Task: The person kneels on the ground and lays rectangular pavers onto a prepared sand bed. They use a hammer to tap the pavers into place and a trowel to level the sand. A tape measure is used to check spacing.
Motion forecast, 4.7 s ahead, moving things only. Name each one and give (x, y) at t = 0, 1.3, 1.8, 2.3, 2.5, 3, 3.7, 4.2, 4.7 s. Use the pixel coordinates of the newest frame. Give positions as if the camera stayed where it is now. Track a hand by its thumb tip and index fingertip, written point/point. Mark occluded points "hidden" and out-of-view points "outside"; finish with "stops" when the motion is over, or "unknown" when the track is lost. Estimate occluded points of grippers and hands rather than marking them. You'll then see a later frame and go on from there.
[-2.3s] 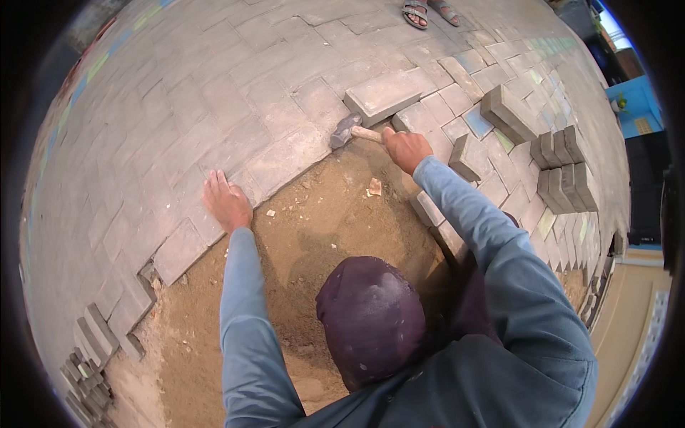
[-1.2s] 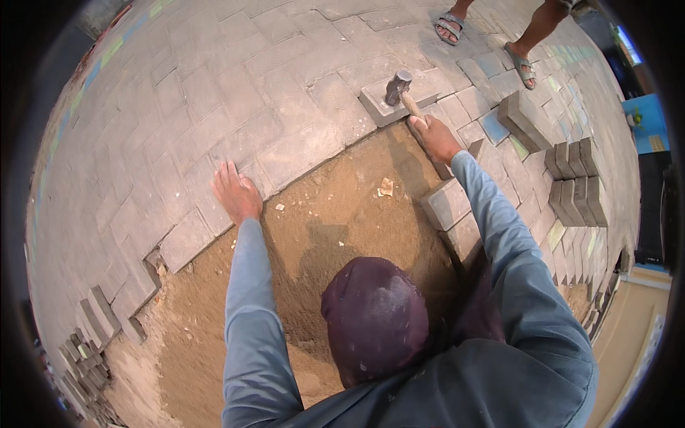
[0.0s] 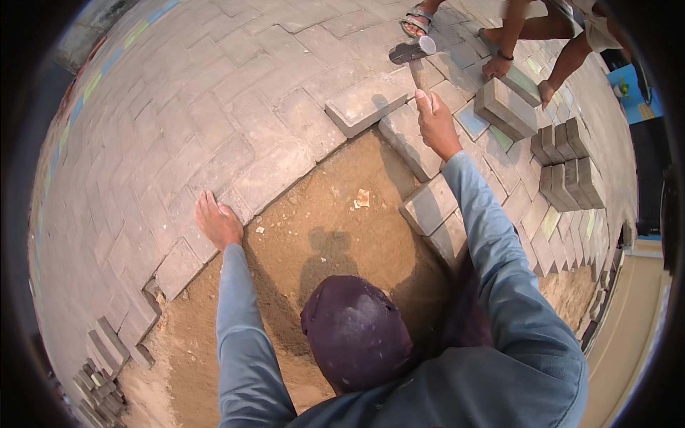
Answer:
wooden-handled hammer: (417, 71) (368, 81) (397, 73) (387, 72) (384, 72) (386, 43) (384, 78) (424, 58) (451, 14)
right hand: (414, 95)/(417, 109) (377, 109)/(385, 121) (403, 101)/(398, 122) unknown

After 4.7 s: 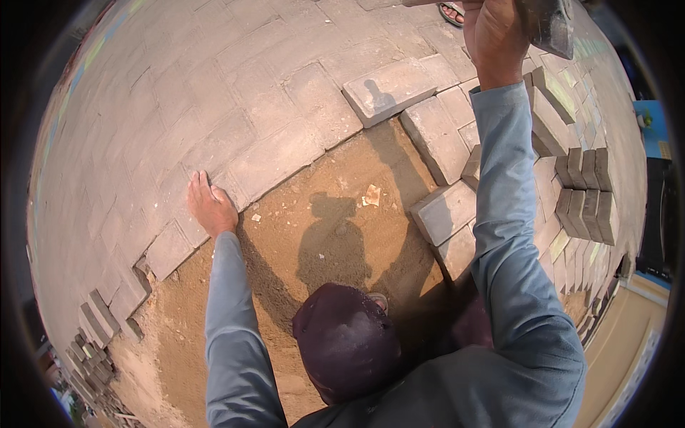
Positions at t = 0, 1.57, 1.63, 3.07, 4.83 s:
wooden-handled hammer: (524, 13) outside (569, 2) (465, 62) outside
right hand: outside outside outside (434, 49)/(439, 63) outside

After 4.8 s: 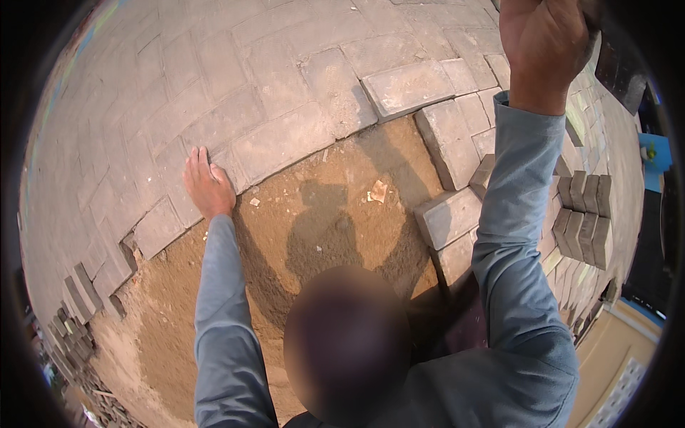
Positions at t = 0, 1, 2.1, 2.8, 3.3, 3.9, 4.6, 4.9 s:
wooden-handled hammer: (586, 16) (515, 28) (467, 46) (518, 33) (474, 65) (480, 61) (519, 37) (471, 79)
right hand: outside outside/(503, 3) (453, 24)/(455, 34) (519, 10)/(512, 20) (455, 45)/(458, 59) (466, 36)/(466, 48) (469, 10)/(469, 23) (455, 65)/(457, 78)

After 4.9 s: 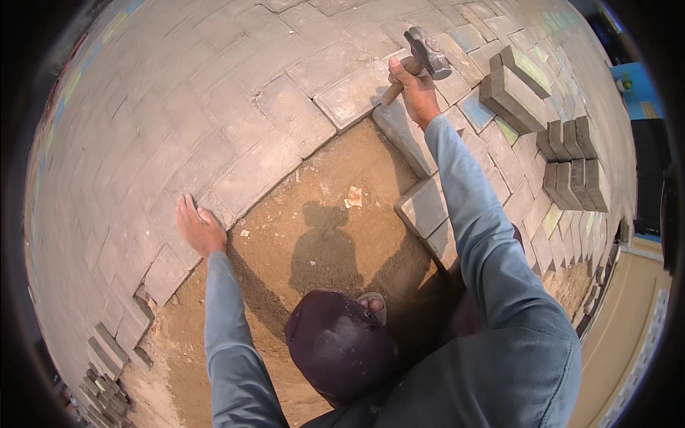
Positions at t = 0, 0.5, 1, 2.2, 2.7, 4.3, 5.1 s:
wooden-handled hammer: (413, 66) (384, 73) (406, 60) (476, 112) (456, 135) (526, 234) (526, 234)
right hand: (393, 58)/(399, 70) (357, 79)/(364, 91) (388, 40)/(394, 51) (458, 92)/(454, 104) (435, 127)/(439, 137) (497, 316)/(504, 313) (523, 297)/(524, 296)

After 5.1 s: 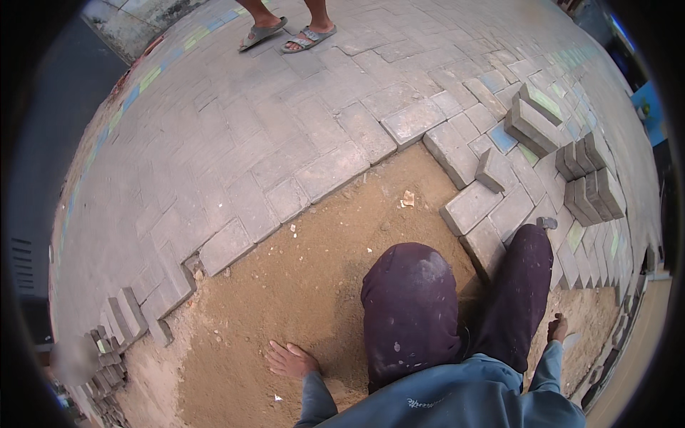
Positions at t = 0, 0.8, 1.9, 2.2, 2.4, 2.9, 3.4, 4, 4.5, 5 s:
pointed metal trowel: (568, 342) (568, 342) (549, 336) (534, 290) (468, 252) (378, 208) (380, 211) (503, 251) (509, 366) (526, 353)
left hand: (272, 349)/(253, 349) (301, 280)/(288, 266) (267, 264)/(250, 254) (314, 197)/(291, 167) (322, 197)/(294, 163) (323, 199)/(301, 170) (322, 200)/(301, 172) (309, 188)/(291, 162) (317, 232)/(309, 206) (257, 362)/(236, 347)
right hand: (534, 318)/(535, 317) (596, 321)/(596, 319) (541, 355)/(540, 358) (549, 318)/(546, 310) (497, 276)/(498, 265) (393, 223)/(402, 214) (389, 235)/(396, 236) (492, 290)/(504, 290) (490, 378)/(486, 379) (499, 397)/(493, 402)

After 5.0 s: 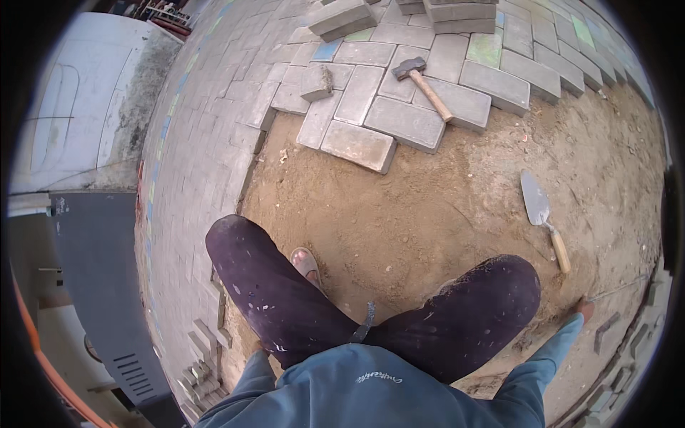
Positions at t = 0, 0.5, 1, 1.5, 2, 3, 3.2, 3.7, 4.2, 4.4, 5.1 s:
long ribbed metal rod: (606, 293) (606, 294) (525, 346) (254, 245) (244, 243) (267, 223) (258, 232) (269, 228) (236, 246) (250, 242) (264, 220)
left hand: (272, 325)/(264, 321) (257, 324)/(255, 322) (228, 169)/(226, 155) (327, 193)/(356, 189) (305, 197)/(317, 199) (322, 195)/(337, 193) (326, 197)/(338, 196) (339, 202)/(351, 210) (325, 224)/(338, 226) (325, 216)/(336, 220) (339, 187)/(324, 182)
right hand: (585, 286)/(583, 295) (597, 281)/(593, 290) (561, 315)/(554, 323) (400, 289)/(411, 275) (392, 259)/(412, 253) (373, 219)/(393, 215) (368, 234)/(388, 227) (377, 223)/(391, 220) (363, 247)/(381, 242) (364, 235)/(379, 231) (368, 238)/(383, 234)

